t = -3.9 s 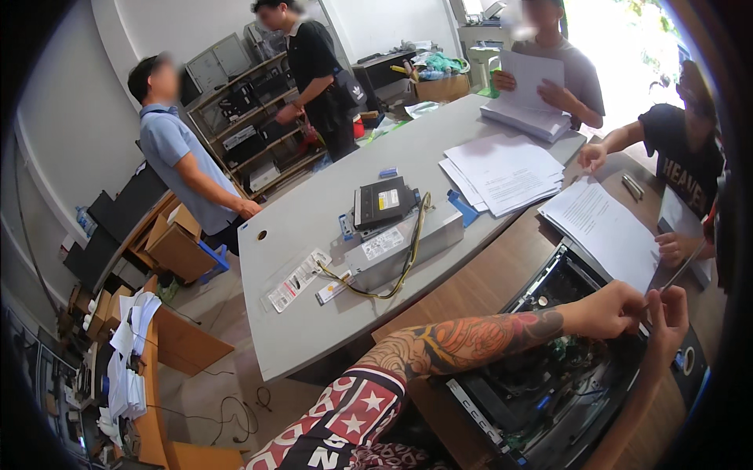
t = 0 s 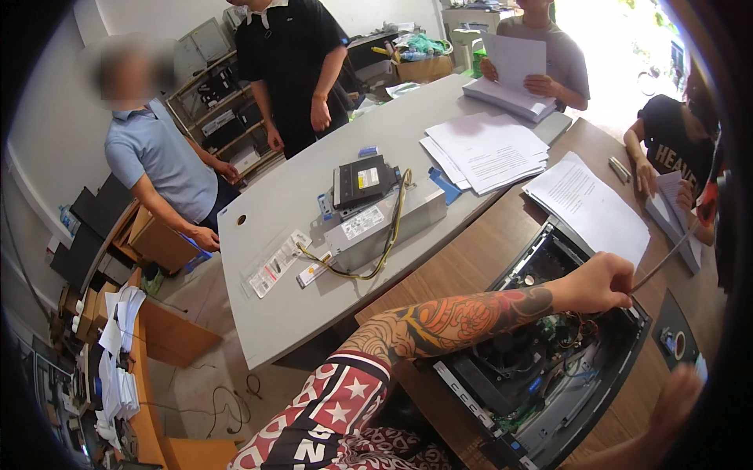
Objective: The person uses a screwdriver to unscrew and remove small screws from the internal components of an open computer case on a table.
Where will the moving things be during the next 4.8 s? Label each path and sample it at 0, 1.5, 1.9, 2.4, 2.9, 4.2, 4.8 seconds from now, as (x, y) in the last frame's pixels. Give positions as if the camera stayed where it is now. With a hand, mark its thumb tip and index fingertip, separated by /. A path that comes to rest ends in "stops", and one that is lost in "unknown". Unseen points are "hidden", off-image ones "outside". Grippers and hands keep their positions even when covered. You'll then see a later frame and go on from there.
long screwdriver with orange handle: (673, 251) (675, 247) (668, 236) (664, 233) (661, 232) (643, 216) (654, 226)
left hand: (625, 305)/(620, 296) (617, 294)/(624, 286) (616, 298)/(628, 283) (617, 298)/(627, 289) (622, 305)/(630, 283) (612, 292)/(624, 273) (614, 296)/(627, 279)
right hand: (682, 381)/(679, 375) (634, 277)/(628, 275) (635, 275)/(636, 265) (637, 274)/(636, 263) (628, 279)/(631, 272) (621, 274)/(624, 261) (634, 276)/(633, 258)

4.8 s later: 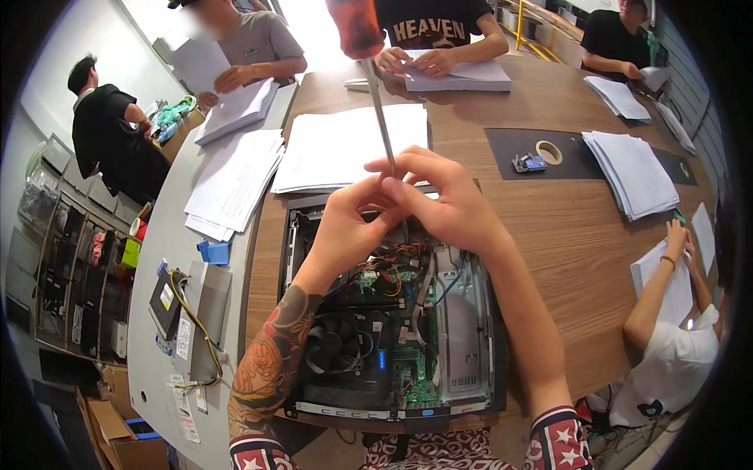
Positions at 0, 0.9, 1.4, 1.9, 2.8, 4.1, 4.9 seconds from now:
long screwdriver with orange handle: (380, 114) (367, 120) (326, 127) (329, 121) (374, 115) (395, 119) (339, 110)
left hand: (402, 210)/(404, 181) (402, 211)/(406, 199) (364, 206)/(371, 195) (373, 206)/(375, 195) (395, 214)/(406, 201) (402, 207)/(403, 186) (375, 200)/(376, 186)
right hand: (391, 183)/(376, 168) (389, 185)/(389, 175) (371, 181)/(358, 165) (368, 184)/(379, 174) (394, 178)/(377, 175) (398, 175)/(390, 168) (374, 172)/(371, 166)

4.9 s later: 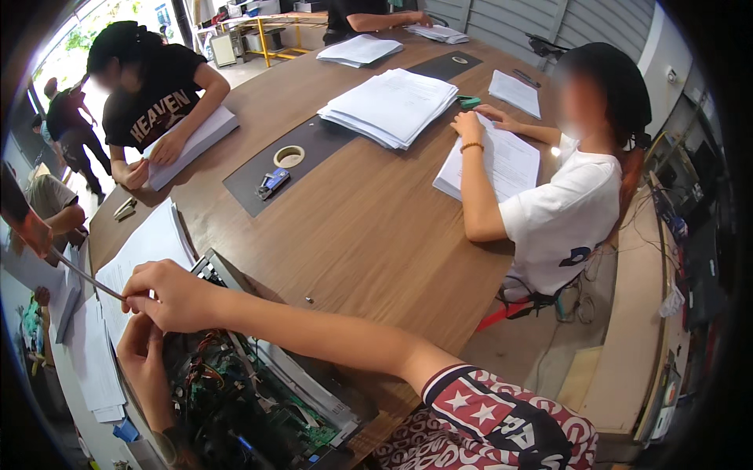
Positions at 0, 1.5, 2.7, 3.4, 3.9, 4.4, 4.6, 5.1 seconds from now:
long screwdriver with orange handle: (88, 278) (134, 280) hidden (83, 293) (91, 286) (79, 301) (82, 301) (109, 278)
left hand: (158, 325)/(155, 311) (176, 326)/(170, 304) (156, 333)/(157, 323) (164, 330)/(158, 321) (167, 329)/(164, 318) (168, 333)/(157, 317) (167, 334)/(161, 322) (179, 329)/(176, 316)
right hand: (134, 310)/(131, 306) (140, 323)/(151, 310) (129, 318)/(121, 315) (127, 317)/(128, 312) (129, 320)/(140, 303) (129, 321)/(126, 320) (129, 320)/(126, 314) (130, 321)/(138, 309)

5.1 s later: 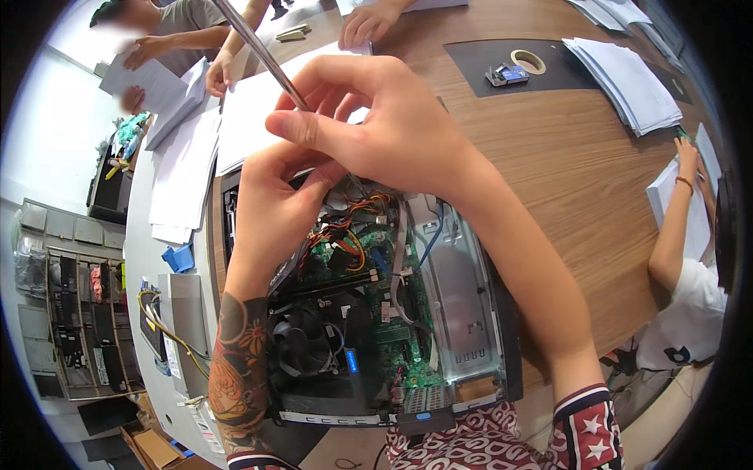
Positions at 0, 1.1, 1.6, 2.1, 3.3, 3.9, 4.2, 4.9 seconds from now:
long screwdriver with orange handle: (268, 61) (258, 67) (253, 74) (248, 72) (305, 42) (276, 71) (271, 64) (266, 66)
left hand: (340, 169)/(343, 152) (339, 157)/(341, 150) (338, 161)/(333, 151) (334, 160)/(331, 142) (355, 153)/(350, 131) (327, 157)/(334, 132) (332, 155)/(338, 134) (337, 152)/(335, 133)
right hand: (279, 124)/(297, 116) (291, 113)/(294, 103) (293, 123)/(278, 124) (297, 124)/(283, 123) (308, 124)/(317, 109) (293, 132)/(296, 119) (302, 123)/(304, 111) (304, 128)/(313, 118)

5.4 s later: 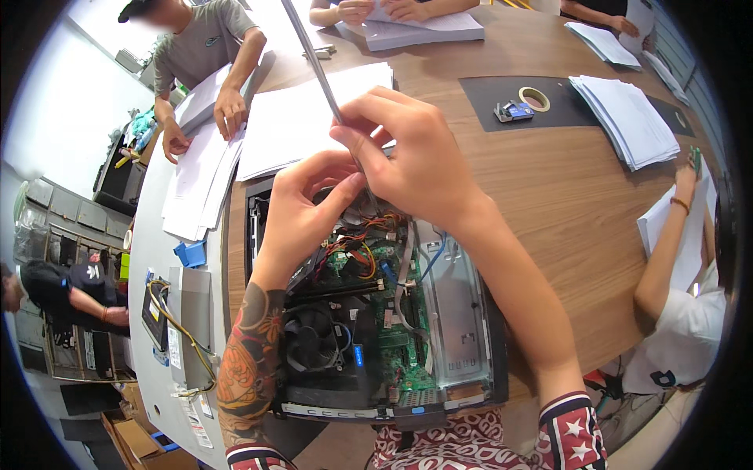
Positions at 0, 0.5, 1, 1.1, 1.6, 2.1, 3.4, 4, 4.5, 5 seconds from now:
long screwdriver with orange handle: (320, 75) (398, 41) (526, 67) (517, 77) (511, 71) (512, 75) (570, 14) (677, 119) (650, 99) outside
small silver screw: hidden (428, 194) (546, 199) (538, 220) (522, 209) (519, 210) (447, 247) hidden hidden hidden
left hand: (360, 180)/(364, 166) (368, 188)/(374, 167) (386, 208)/(394, 188) (385, 211)/(393, 191) (388, 213)/(395, 196) (389, 217)/(394, 201) (449, 257)/(448, 247) (500, 225)/(498, 219) (482, 232)/(478, 206) (211, 156)/(210, 134)
right hand: (340, 129)/(344, 125) (395, 52)/(393, 45) (532, 76)/(521, 76) (519, 88)/(513, 86) (506, 95)/(507, 94) (508, 96)/(504, 92) (590, 18)/(573, 5) (689, 84)/(681, 69) (681, 80)/(640, 25) (245, 56)/(242, 48)

